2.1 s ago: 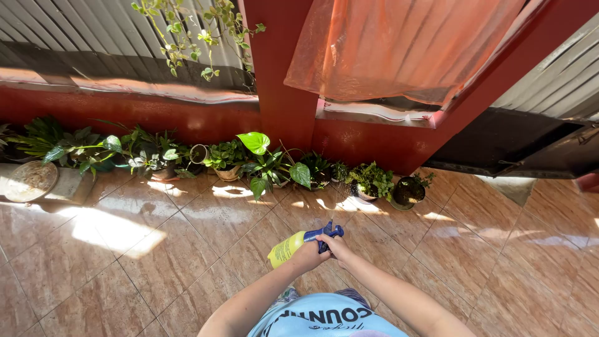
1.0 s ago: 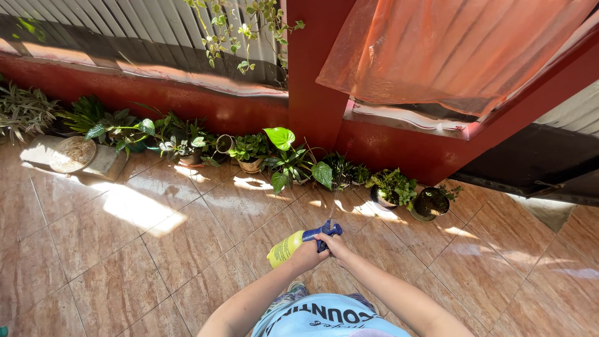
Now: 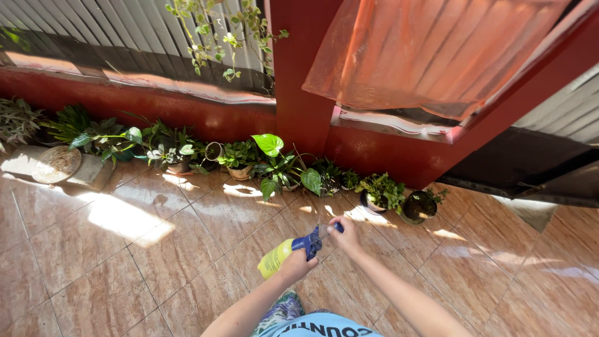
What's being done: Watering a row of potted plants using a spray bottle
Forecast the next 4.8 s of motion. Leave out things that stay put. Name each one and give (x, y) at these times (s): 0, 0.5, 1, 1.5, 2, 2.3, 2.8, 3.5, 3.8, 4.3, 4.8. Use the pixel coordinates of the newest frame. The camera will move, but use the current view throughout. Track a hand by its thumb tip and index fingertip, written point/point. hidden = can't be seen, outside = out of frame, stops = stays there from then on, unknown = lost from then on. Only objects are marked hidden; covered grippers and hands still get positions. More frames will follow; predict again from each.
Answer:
yellow spray bottle with blue pump top: (288, 250) (305, 255) (312, 267) (296, 276) (253, 262) (231, 249) (215, 244) (209, 242) (209, 242) (205, 244) (199, 235)
left hand: (318, 258)/(309, 260) (339, 261)/(328, 267) (343, 273)/(336, 273) (329, 282)/(321, 287) (284, 267)/(277, 274) (259, 256)/(259, 253) (243, 249)/(235, 255) (236, 248)/(229, 253) (234, 250)/(228, 254) (231, 251)/(225, 255) (226, 236)/(220, 241)
right hand: (328, 229)/(329, 224) (328, 237)/(337, 229) (327, 261)/(332, 254) (308, 266)/(317, 259) (264, 253)/(278, 248) (247, 242)/(255, 240) (227, 233)/(244, 233) (220, 233)/(239, 234) (217, 234)/(237, 235) (211, 235)/(231, 235) (206, 224)/(222, 222)

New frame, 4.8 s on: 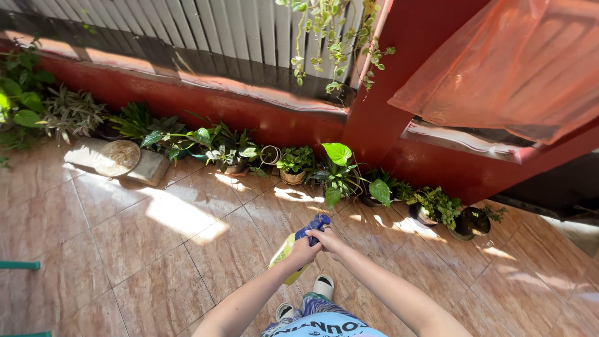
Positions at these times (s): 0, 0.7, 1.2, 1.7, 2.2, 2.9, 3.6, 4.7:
yellow spray bottle with blue pump top: (296, 242) (289, 233) (303, 229) (299, 230) (283, 226) (219, 208) (185, 208) (170, 182)
left hand: (323, 245)/(315, 249) (317, 229)/(310, 235) (328, 224)/(322, 229) (325, 222)/(318, 228) (310, 217)/(304, 225) (247, 201)/(241, 209) (213, 200)/(210, 209) (196, 171)/(194, 182)
right hand: (306, 232)/(314, 230) (298, 220)/(303, 221) (308, 217)/(315, 212) (306, 218)/(310, 211) (290, 214)/(295, 208) (223, 197)/(232, 193) (188, 197)/(200, 193) (171, 171)/(184, 170)

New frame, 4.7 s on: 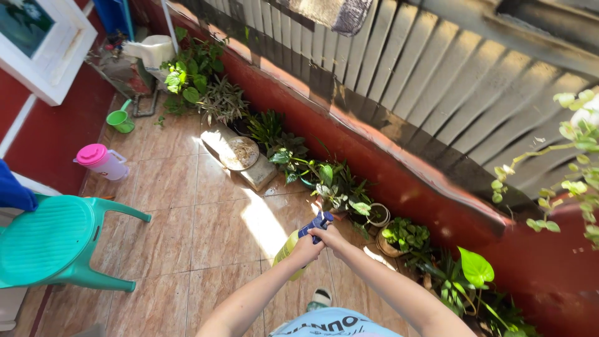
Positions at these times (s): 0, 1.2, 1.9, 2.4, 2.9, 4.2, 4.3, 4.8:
yellow spray bottle with blue pump top: (298, 240) (290, 213) (224, 165) (217, 159) (212, 150) (273, 208) (277, 214) (266, 214)
left hand: (328, 241)/(320, 250) (315, 210)/(309, 218) (250, 166)/(244, 174) (243, 162)/(237, 171) (238, 152)/(233, 161) (289, 226)/(282, 227) (292, 233)/(286, 232) (285, 233)/(277, 234)
right hand: (305, 231)/(313, 228) (296, 202)/(303, 202) (227, 158)/(244, 159) (219, 150)/(237, 151) (212, 141)/(232, 142) (283, 206)/(296, 213) (287, 213)/(300, 220) (276, 212)/(290, 217)

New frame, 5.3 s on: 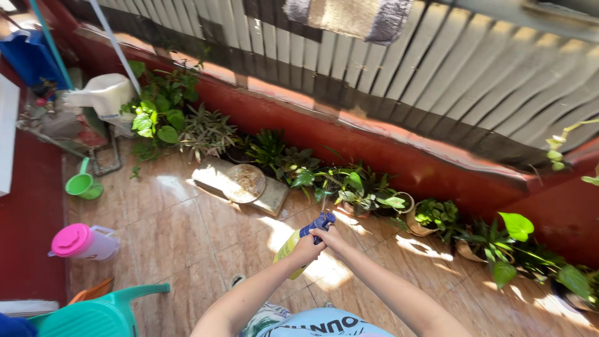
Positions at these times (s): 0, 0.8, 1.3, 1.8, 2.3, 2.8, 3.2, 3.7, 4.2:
yellow spray bottle with blue pump top: (299, 238) (206, 208) (195, 204) (189, 204) (184, 202) (188, 200) (184, 187) (177, 165) (175, 161)
left hand: (329, 242)/(320, 248) (235, 207)/(229, 215) (224, 204)/(218, 212) (219, 200)/(215, 208) (216, 199)/(212, 207) (216, 195)/(213, 206) (213, 179)/(210, 190) (206, 155)/(204, 168) (202, 150)/(201, 163)
right hand: (304, 232)/(314, 228) (209, 200)/(222, 198) (198, 197)/(211, 194) (191, 195)/(205, 192) (181, 193)/(199, 189) (193, 191)/(209, 188) (186, 175)/(199, 176) (186, 154)/(197, 153) (180, 148)/(193, 146)

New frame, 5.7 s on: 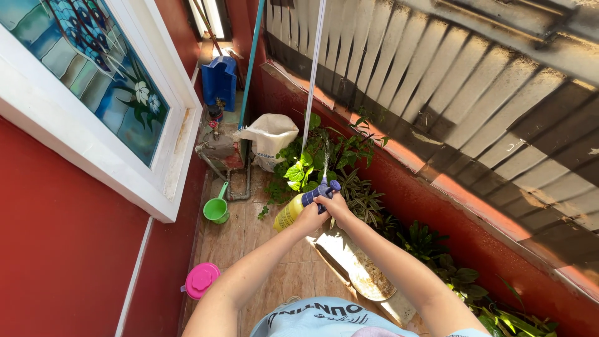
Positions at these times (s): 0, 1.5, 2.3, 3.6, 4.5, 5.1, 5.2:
yellow spray bottle with blue pump top: (301, 203) (316, 259) (368, 301) (375, 318) (289, 226) (279, 215) (280, 215)
left hand: (335, 212)/(321, 215) (343, 273)/(337, 277) (394, 330)/(385, 328) outside (317, 242)/(308, 242) (308, 228)/(298, 228) (309, 229)/(300, 229)
right hand: (311, 198)/(321, 194) (331, 257)/(334, 261) (386, 307)/(386, 309) (388, 325)/(394, 324) (295, 223)/(315, 221) (288, 214)/(303, 209) (290, 215)/(304, 211)

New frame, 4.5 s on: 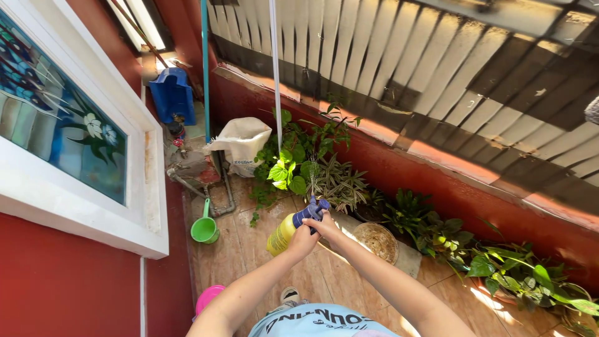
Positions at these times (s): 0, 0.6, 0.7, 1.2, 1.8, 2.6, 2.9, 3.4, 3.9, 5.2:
yellow spray bottle with blue pump top: (292, 224) (280, 215) (281, 215) (292, 222) (274, 202) (277, 227) (293, 227) (288, 227) (296, 229) (391, 270)
left hand: (323, 231)/(313, 234) (313, 220)/(302, 223) (315, 221)/(304, 223) (326, 229)/(314, 231) (308, 206)/(296, 209) (304, 237)/(291, 235) (325, 234)/(312, 237) (319, 235)/(307, 240) (326, 243)/(313, 244) (422, 309)/(403, 297)
right hand: (298, 219)/(314, 212) (289, 212)/(300, 204) (291, 212)/(302, 205) (299, 219)/(309, 214) (281, 199)/(292, 192) (345, 196)/(344, 194) (322, 212)/(321, 208) (329, 203)/(326, 201) (317, 224)/(333, 231) (407, 277)/(409, 284)

